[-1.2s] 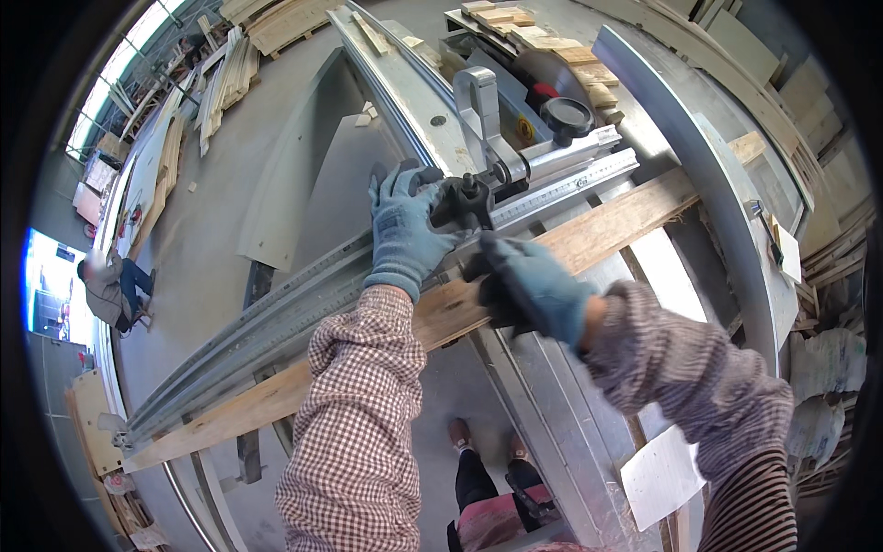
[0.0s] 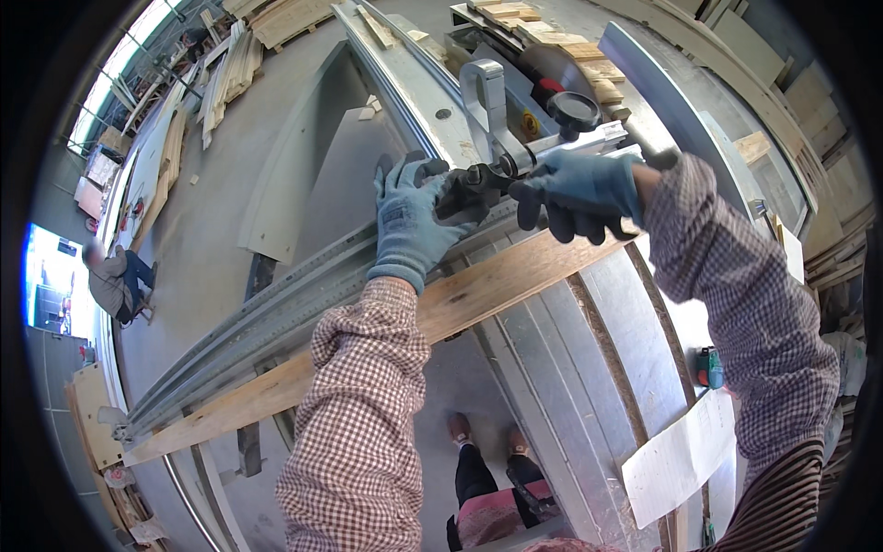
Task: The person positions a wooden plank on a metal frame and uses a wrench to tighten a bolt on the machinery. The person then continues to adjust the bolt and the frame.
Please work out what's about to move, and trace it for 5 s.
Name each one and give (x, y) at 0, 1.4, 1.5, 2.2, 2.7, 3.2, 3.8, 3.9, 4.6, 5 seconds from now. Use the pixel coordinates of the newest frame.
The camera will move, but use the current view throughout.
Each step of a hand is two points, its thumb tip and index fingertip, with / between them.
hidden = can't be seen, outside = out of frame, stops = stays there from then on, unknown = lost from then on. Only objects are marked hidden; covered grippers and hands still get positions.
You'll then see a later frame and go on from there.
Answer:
black open-ended wrench: (559, 197) (565, 181) (556, 183) (574, 211) (562, 203) (512, 264) (560, 205) (568, 198) (522, 260) (562, 183)
left hand: (469, 214)/(452, 177) (476, 216)/(451, 173) (478, 216)/(453, 173) (340, 301)/(289, 238) (314, 313)/(281, 268) stops
right hand: (511, 186)/(536, 223) (524, 177)/(547, 211) (516, 181)/(537, 219) (535, 187)/(546, 229) (503, 182)/(523, 225) (478, 200)/(469, 248) (522, 194)/(524, 219) (522, 193)/(527, 213) (497, 208)/(489, 251) (512, 185)/(526, 213)

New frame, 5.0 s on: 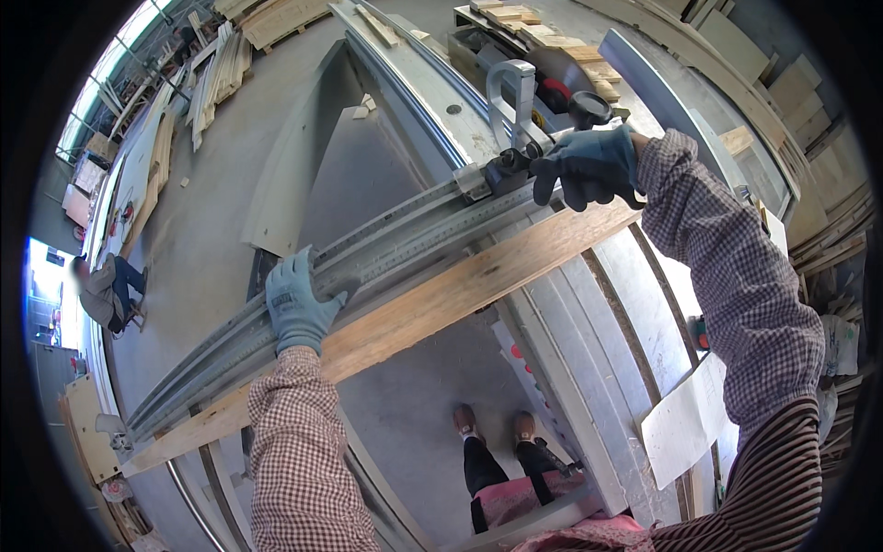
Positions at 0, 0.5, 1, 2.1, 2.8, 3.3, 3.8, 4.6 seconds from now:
black open-ended wrench: (579, 170) (492, 235) (570, 186) (512, 232) (576, 177) (452, 207) (582, 207) (560, 213)
right hand: (537, 171)/(548, 196) (490, 180)/(475, 207) (528, 174)/(531, 209) (501, 182)/(492, 204) (532, 170)/(539, 205) (485, 169)/(469, 178) (543, 176)/(544, 213) (508, 177)/(511, 208)

